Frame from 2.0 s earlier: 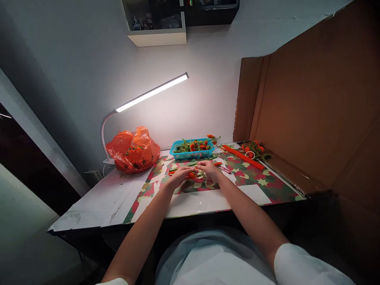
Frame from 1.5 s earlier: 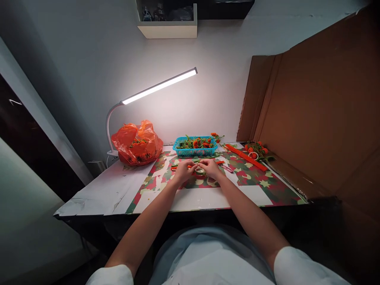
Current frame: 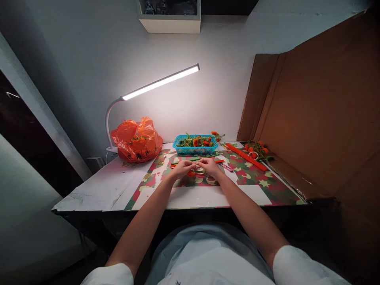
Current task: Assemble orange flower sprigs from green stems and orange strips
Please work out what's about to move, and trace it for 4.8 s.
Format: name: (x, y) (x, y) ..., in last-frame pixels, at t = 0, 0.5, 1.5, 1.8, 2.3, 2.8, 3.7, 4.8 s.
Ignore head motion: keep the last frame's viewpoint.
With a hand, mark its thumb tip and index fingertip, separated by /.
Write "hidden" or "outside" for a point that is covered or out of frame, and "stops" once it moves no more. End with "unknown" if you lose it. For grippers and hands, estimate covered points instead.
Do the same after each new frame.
orange flower sprig with green stem: (192, 173) (191, 168) (195, 166) (192, 170) (188, 177) (187, 176) (182, 177) (178, 149)
left hand: (198, 165)/(197, 171) (199, 165)/(197, 171) (199, 167)/(194, 172) (198, 165)/(195, 172) (197, 166)/(196, 172) (198, 167)/(196, 169) (192, 168)/(192, 171) (176, 136)/(175, 140)
right hand: (196, 163)/(197, 166) (197, 163)/(196, 165) (197, 163)/(197, 167) (196, 164)/(195, 166) (197, 164)/(196, 167) (197, 165)/(197, 168) (195, 166)/(193, 169) (192, 172)/(190, 164)

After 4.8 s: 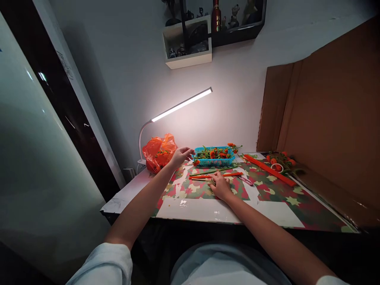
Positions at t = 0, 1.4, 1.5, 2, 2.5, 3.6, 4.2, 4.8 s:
orange flower sprig with green stem: (196, 161) (211, 173) (211, 172) (212, 173) (210, 172) (213, 174) (210, 169) (213, 172)
left hand: (194, 149)/(193, 153) (210, 174)/(212, 170) (210, 173)/(210, 169) (211, 173)/(210, 168) (209, 174)/(211, 176) (213, 177)/(213, 180) (209, 171)/(211, 174) (209, 173)/(209, 177)
right hand: (210, 184)/(207, 176) (212, 175)/(210, 168) (214, 172)/(213, 167) (213, 173)/(212, 171) (212, 174)/(211, 168) (211, 176)/(209, 175) (212, 172)/(216, 162) (212, 174)/(212, 170)

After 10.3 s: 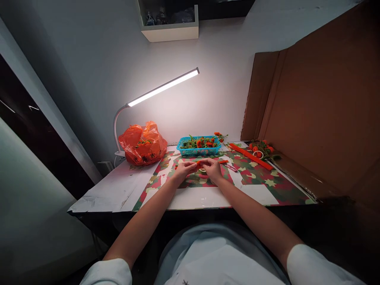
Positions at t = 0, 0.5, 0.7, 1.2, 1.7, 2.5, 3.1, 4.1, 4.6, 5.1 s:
left hand: (197, 164)/(198, 165) (196, 161)/(198, 163) (197, 161)/(198, 164) (197, 161)/(198, 163) (196, 162)/(198, 164) (188, 155)/(193, 159) (196, 160)/(197, 163) (147, 143)/(148, 144) (143, 136)/(145, 136) (202, 164)/(196, 163)
right hand: (202, 164)/(198, 163) (198, 165)/(197, 160) (199, 165)/(197, 161) (199, 166)/(196, 162) (198, 167)/(196, 163) (199, 163)/(200, 158) (196, 164)/(196, 162) (201, 164)/(196, 164) (205, 163)/(202, 164) (204, 166)/(203, 169)

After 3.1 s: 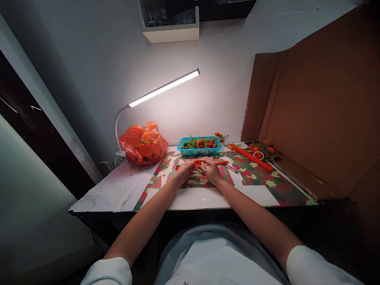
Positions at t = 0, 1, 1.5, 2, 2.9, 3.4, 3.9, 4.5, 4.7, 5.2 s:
thin bundle of orange strips: (202, 165) (202, 165) (202, 165) (202, 165) (191, 144) (190, 160) (199, 166) (202, 158) (188, 137) (174, 178)
single orange strip: hidden hidden hidden hidden hidden hidden hidden hidden (225, 145) (205, 152)
left hand: (196, 160)/(197, 163) (148, 143)/(149, 144) (144, 136)/(146, 136) (202, 164)/(196, 164) (193, 151)/(188, 154) (188, 164)/(186, 166) (201, 167)/(199, 174) (213, 150)/(213, 151) (197, 132)/(200, 131) (201, 157)/(201, 161)
right hand: (196, 165)/(196, 162) (201, 164)/(196, 165) (205, 163)/(202, 164) (204, 167)/(203, 169) (202, 170)/(205, 164) (205, 170)/(209, 166) (213, 152)/(212, 155) (210, 153)/(209, 155) (227, 144)/(223, 142) (208, 152)/(206, 154)

